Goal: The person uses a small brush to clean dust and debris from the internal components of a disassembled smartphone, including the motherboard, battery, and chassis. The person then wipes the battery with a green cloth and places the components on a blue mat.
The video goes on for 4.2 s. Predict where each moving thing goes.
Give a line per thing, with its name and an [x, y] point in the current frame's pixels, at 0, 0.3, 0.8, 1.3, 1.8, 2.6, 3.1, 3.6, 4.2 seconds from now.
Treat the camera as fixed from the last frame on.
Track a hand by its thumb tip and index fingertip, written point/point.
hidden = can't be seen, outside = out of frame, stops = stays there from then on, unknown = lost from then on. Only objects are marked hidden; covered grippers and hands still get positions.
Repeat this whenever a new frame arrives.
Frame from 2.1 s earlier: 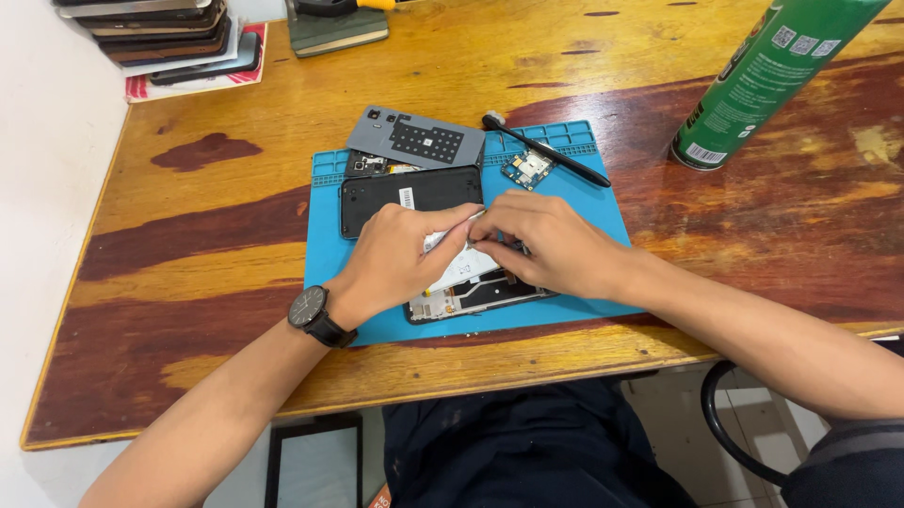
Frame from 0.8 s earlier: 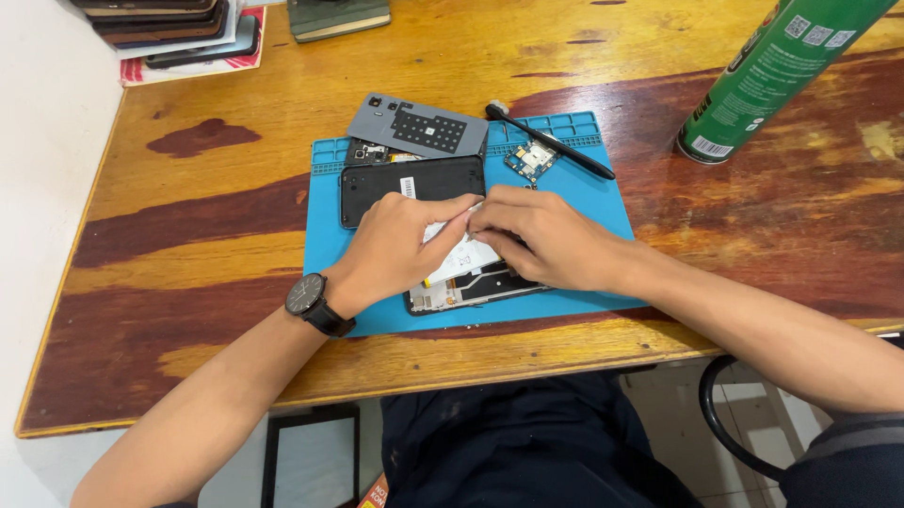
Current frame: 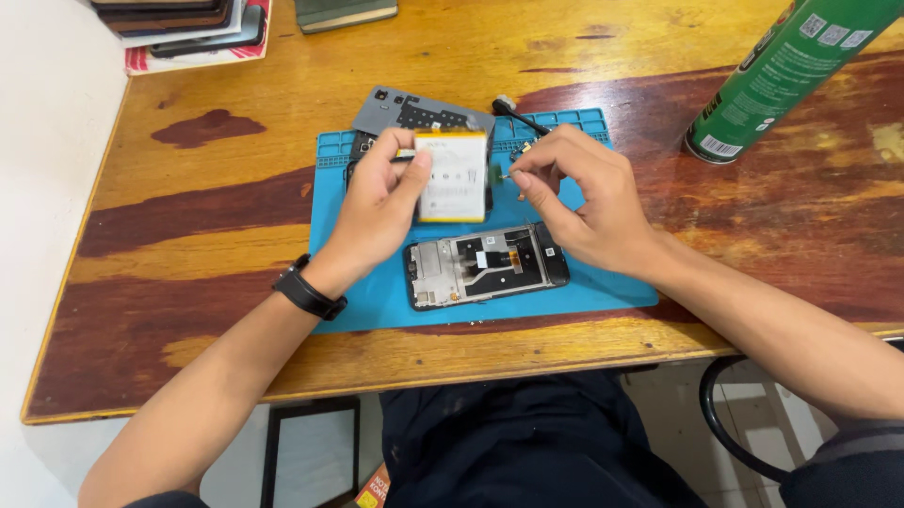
white battery with yellow edges: [451, 176] [440, 150] [444, 149] [453, 162] [461, 187] [464, 187] [464, 188] [466, 188] [386, 173]
left hand: [429, 154]/[434, 150] [424, 154]/[415, 129] [425, 153]/[420, 131] [433, 153]/[435, 142] [449, 176]/[449, 162] [452, 180]/[454, 174] [454, 179]/[454, 176] [457, 178]/[456, 176] [366, 107]/[418, 144]
right hand: [519, 176]/[520, 172] [518, 183]/[519, 176] [517, 186]/[513, 174] [514, 186]/[506, 170] [512, 212]/[499, 202] [519, 214]/[496, 206] [519, 212]/[499, 202] [517, 206]/[507, 200] [549, 154]/[545, 142]

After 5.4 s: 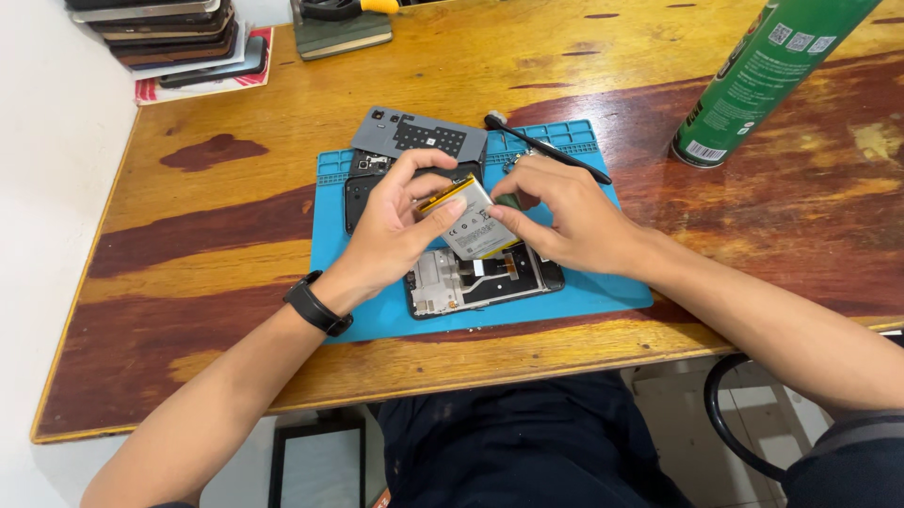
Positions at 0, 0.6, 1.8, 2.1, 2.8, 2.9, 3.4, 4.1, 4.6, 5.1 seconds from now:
white battery with yellow edges: [469, 219] [467, 221] [465, 226] [468, 225] [466, 226] [466, 227] [461, 224] [465, 217] [462, 218] [432, 195]
small black brush: [548, 150] [548, 150] [548, 150] [548, 150] [548, 150] [548, 150] [548, 150] [548, 150] [537, 148] [536, 135]
left hand: [457, 207]/[451, 174] [450, 194]/[453, 182] [452, 198]/[455, 182] [452, 198]/[454, 179] [477, 273]/[476, 174] [477, 278]/[474, 177] [473, 272]/[464, 165] [473, 257]/[459, 179] [470, 259]/[465, 188] [449, 233]/[435, 160]
right hand: [493, 217]/[497, 200] [492, 228]/[494, 209] [487, 247]/[488, 223] [487, 242]/[500, 229] [503, 244]/[504, 241] [503, 245]/[501, 242] [503, 256]/[487, 240] [507, 208]/[504, 197] [555, 170]/[559, 151] [569, 154]/[564, 134]

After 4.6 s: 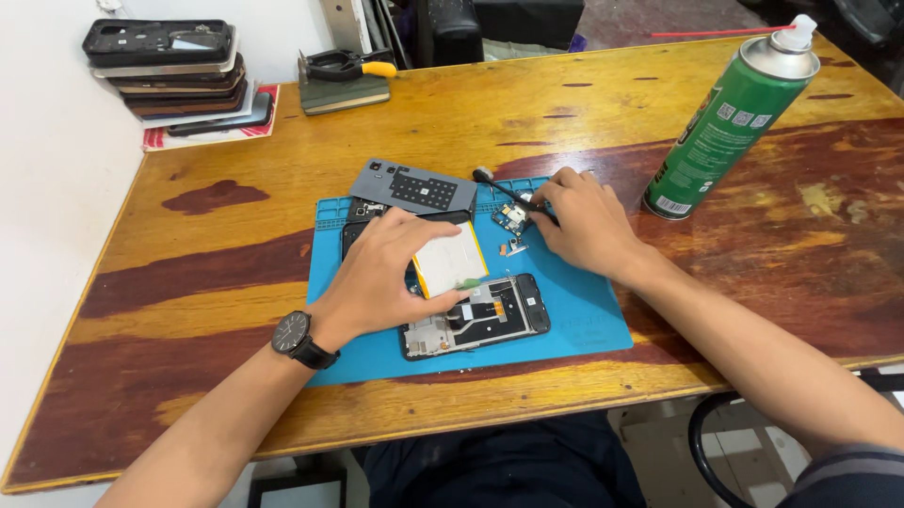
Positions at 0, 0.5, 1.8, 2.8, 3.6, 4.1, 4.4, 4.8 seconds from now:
white battery with yellow edges: [451, 260] [424, 239] [460, 247] [465, 243] [462, 240] [461, 241] [458, 250] [514, 191]
small black brush: [518, 199] [518, 189] [495, 207] [506, 190] [500, 193] [498, 211] [478, 265] [526, 170]
left hand: [458, 298]/[454, 233] [439, 273]/[427, 207] [441, 257]/[443, 241] [469, 290]/[445, 208] [462, 288]/[472, 244] [460, 288]/[443, 195] [440, 262]/[435, 241] [453, 332]/[441, 220]
right hand: [535, 218]/[539, 201] [548, 204]/[542, 187] [494, 234]/[500, 270] [500, 226]/[503, 251] [499, 228]/[498, 248] [495, 236]/[497, 246] [502, 265]/[491, 237] [536, 186]/[553, 186]

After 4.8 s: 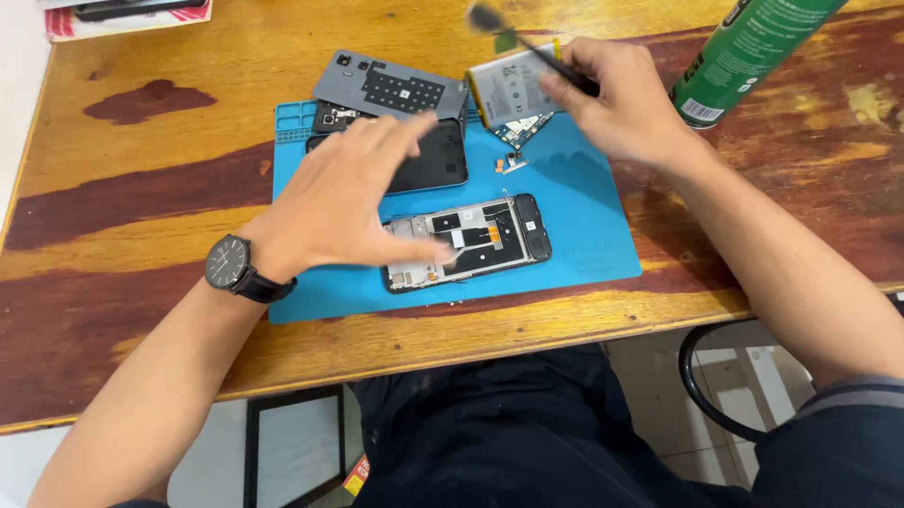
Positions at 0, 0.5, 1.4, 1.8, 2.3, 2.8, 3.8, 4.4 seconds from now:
white battery with yellow edges: [517, 86] [527, 105] [533, 115] stops
small black brush: [537, 54] [544, 80] [455, 209] [455, 212] [462, 178] [452, 189] [503, 83] [488, 81]
phone chassis with exposed metal interior: [465, 243] [465, 243] [459, 249] [465, 249] [468, 227] [474, 232] [453, 150] [430, 162]
black phone housing with white label: [395, 157] [395, 157] [393, 165] [383, 128] [385, 130] [386, 127] [357, 129] [357, 129]
left hand: [443, 262]/[426, 123] [422, 293]/[426, 177] [384, 209]/[377, 113] [380, 163]/[362, 86] [375, 117]/[372, 120] [379, 122]/[376, 121] [437, 164]/[452, 135] [442, 166]/[456, 129]
right hand: [545, 80]/[565, 81] [554, 101]/[584, 116] [498, 285]/[496, 208] [504, 284]/[510, 208] [507, 266]/[509, 185] [507, 275]/[514, 199] [468, 178]/[508, 150] [511, 116]/[527, 150]

